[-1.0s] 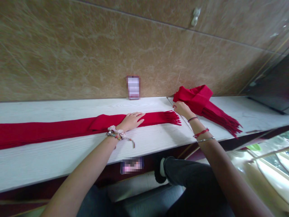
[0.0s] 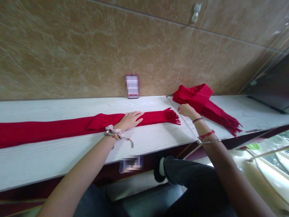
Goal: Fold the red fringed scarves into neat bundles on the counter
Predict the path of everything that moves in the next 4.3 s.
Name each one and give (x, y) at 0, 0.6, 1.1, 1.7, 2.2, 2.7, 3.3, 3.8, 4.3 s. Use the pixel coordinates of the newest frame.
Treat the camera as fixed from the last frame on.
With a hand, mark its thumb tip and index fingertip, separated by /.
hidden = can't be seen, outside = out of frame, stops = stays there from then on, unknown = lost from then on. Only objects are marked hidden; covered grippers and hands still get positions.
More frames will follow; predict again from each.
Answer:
right hand: (180, 111)/(177, 113) (180, 114)/(177, 115) (182, 115)/(179, 117) (180, 113)/(177, 114) (181, 114)/(178, 115) (181, 114)/(180, 116) (179, 114)/(177, 116) (181, 115)/(179, 117) (156, 122)/(152, 121)

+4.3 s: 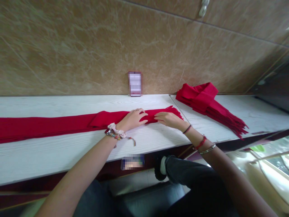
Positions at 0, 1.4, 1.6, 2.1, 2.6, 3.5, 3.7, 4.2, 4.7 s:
red fringed scarf: (93, 122) (93, 122) (94, 122) (94, 122) (95, 121) (97, 122) (96, 122) (107, 126) (112, 126)
left hand: (147, 120)/(148, 115) (142, 122)/(150, 122) (145, 119)/(149, 117) (145, 122)/(148, 114) (145, 125)/(150, 120) (101, 115)/(103, 107) (76, 125)/(78, 117) (99, 133)/(104, 122) (108, 130)/(115, 121)
right hand: (158, 121)/(154, 120) (160, 120)/(158, 122) (155, 115)/(152, 113) (165, 112)/(163, 106) (167, 113)/(163, 108) (136, 120)/(132, 113) (135, 124)/(129, 118) (144, 128)/(137, 120) (143, 126)/(133, 124)

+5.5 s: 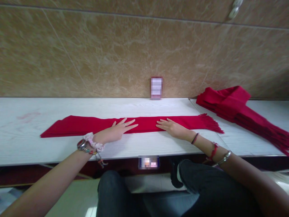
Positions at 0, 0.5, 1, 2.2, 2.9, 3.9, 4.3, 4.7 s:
red fringed scarf: (138, 124) (133, 125) (137, 125) (120, 123) (119, 124) (122, 126) (131, 123) (132, 123)
left hand: (117, 132)/(138, 126) (99, 130)/(117, 123) (133, 128)/(136, 120) (139, 126)/(143, 119) (139, 125)/(142, 119) (58, 122)/(60, 124) (61, 130)/(64, 122) (63, 135)/(59, 121)
right hand: (166, 129)/(156, 127) (166, 129)/(156, 127) (166, 130)/(156, 127) (200, 120)/(195, 116) (196, 121)/(192, 116) (121, 128)/(118, 121) (107, 137)/(103, 129) (108, 138)/(104, 130)

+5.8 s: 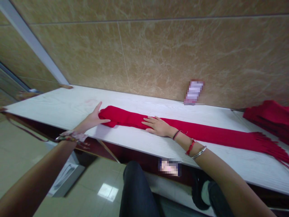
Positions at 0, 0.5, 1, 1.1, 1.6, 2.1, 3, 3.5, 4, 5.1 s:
red fringed scarf: (164, 122) (164, 122) (164, 122) (164, 121) (156, 124) (156, 124) (156, 124) (155, 124) (165, 125) (163, 125)
left hand: (111, 119)/(102, 102) (99, 113)/(90, 101) (89, 109)/(82, 104) (82, 107)/(77, 104) (94, 116)/(95, 109) (92, 111)/(92, 107) (87, 114)/(92, 108) (88, 117)/(98, 110) (100, 120)/(112, 117) (96, 122)/(107, 117)
right hand: (145, 130)/(142, 123) (146, 130)/(142, 123) (145, 131)/(141, 123) (146, 132)/(142, 124) (159, 134)/(153, 126) (159, 134)/(153, 126) (159, 134)/(153, 127) (158, 134)/(153, 126) (143, 131)/(139, 123) (139, 127)/(132, 126)

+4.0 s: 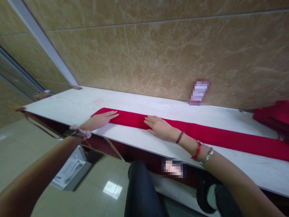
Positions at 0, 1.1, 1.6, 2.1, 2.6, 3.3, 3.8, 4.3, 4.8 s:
red fringed scarf: (169, 125) (167, 125) (168, 126) (170, 127) (170, 127) (165, 126) (169, 125) (164, 125) (161, 124)
left hand: (107, 120)/(118, 116) (103, 121)/(113, 116) (107, 114)/(111, 109) (94, 117)/(97, 112) (95, 119)/(102, 118) (113, 116)/(116, 112) (132, 120)/(133, 112) (157, 121)/(158, 113) (158, 122)/(159, 114)
right hand: (148, 130)/(144, 123) (144, 127)/(137, 125) (132, 125)/(129, 118) (129, 127)/(127, 121) (121, 123)/(120, 123) (123, 125)/(125, 118) (154, 124)/(153, 117) (184, 129)/(182, 120) (239, 137)/(234, 129)

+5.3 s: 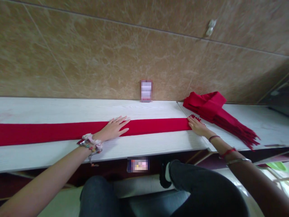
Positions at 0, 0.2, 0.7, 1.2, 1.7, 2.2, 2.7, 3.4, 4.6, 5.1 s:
red fringed scarf: (102, 128) (95, 130) (98, 130) (99, 129) (100, 128) (105, 127) (117, 118) (121, 118) (114, 127) (118, 123)
left hand: (127, 129)/(130, 120) (139, 132)/(141, 120) (134, 136)/(139, 127) (142, 130)/(146, 123) (127, 128)/(130, 121) (124, 126)/(127, 119) (137, 112)/(139, 109) unknown
right hand: (188, 123)/(186, 118) (171, 120)/(169, 113) (173, 125)/(170, 119) (168, 127)/(163, 122) (171, 122)/(168, 116) (167, 124)/(166, 121) (152, 113)/(149, 115) (151, 117)/(148, 115) (156, 134)/(151, 125) (167, 117)/(162, 110)

